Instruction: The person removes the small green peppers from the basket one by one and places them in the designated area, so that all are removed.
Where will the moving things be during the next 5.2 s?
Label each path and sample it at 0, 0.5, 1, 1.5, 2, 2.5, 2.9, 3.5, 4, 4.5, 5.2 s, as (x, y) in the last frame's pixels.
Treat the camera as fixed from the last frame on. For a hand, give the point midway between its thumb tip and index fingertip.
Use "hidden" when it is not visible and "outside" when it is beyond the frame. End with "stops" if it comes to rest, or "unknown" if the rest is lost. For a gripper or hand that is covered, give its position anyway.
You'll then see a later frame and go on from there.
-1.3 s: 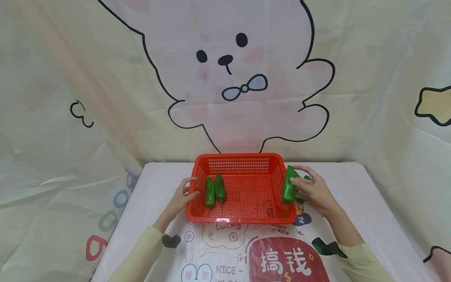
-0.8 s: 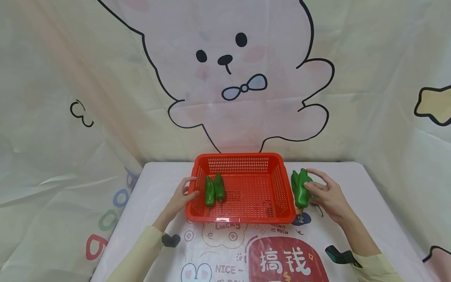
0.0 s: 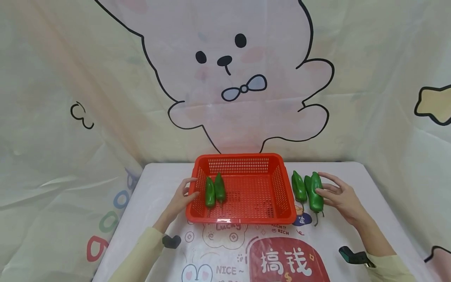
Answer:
small green pepper: (316, 193) (328, 188) stops
right hand: (322, 182) (334, 178) (330, 182) (332, 184) (331, 172) (302, 172) (285, 174) (257, 161) (240, 155) (228, 157) (220, 165)

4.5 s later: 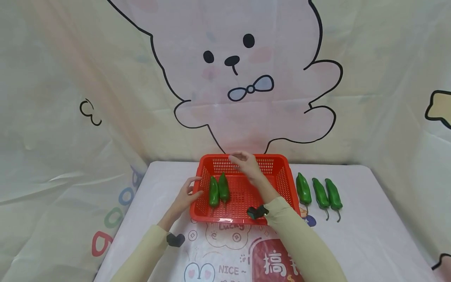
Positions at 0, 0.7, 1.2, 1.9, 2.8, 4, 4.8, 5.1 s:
small green pepper: (224, 188) (224, 188) (224, 188) (223, 189) (223, 190) (222, 175) (233, 165) (241, 166)
right hand: (233, 157) (224, 165) (225, 176) (220, 182) (220, 183) (220, 168) (233, 156) (242, 156)

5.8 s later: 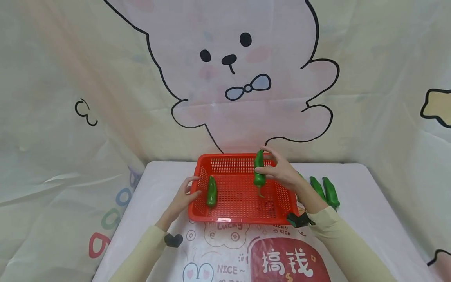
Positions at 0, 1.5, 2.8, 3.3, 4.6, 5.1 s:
small green pepper: (259, 169) (332, 186) (346, 192) (343, 193) hidden (342, 192)
right hand: (261, 158) (338, 178) (350, 188) (348, 189) (318, 163) (290, 162)

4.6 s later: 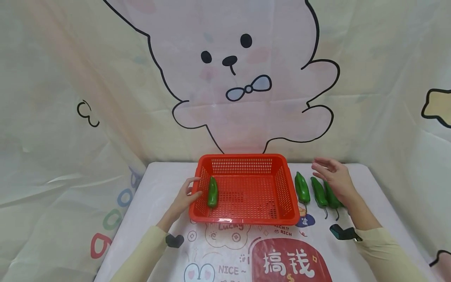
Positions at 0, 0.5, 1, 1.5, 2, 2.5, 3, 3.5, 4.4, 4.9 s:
right hand: (319, 164) (291, 162) (265, 161) (247, 166) (234, 162) (223, 164) (220, 170) (218, 175) (211, 182) (210, 184)

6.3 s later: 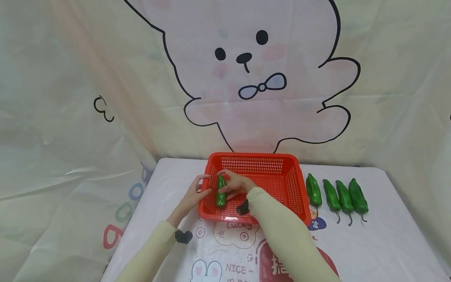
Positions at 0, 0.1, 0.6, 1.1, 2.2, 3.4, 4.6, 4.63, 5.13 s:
small green pepper: (221, 192) (221, 191) (222, 178) (221, 169) (233, 164) (270, 163) (318, 189) (320, 190) (340, 201)
right hand: (220, 184) (221, 182) (223, 168) (224, 158) (237, 152) (276, 151) (325, 177) (327, 178) (350, 191)

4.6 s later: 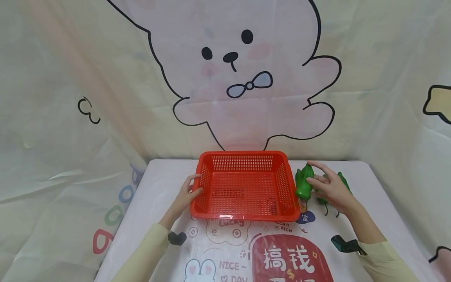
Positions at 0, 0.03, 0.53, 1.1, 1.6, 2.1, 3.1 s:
small green pepper: (306, 183) (308, 184) (327, 194) (351, 196) (362, 195) (363, 191) (358, 191)
right hand: (312, 171) (314, 172) (336, 184) (360, 188) (367, 188) stops

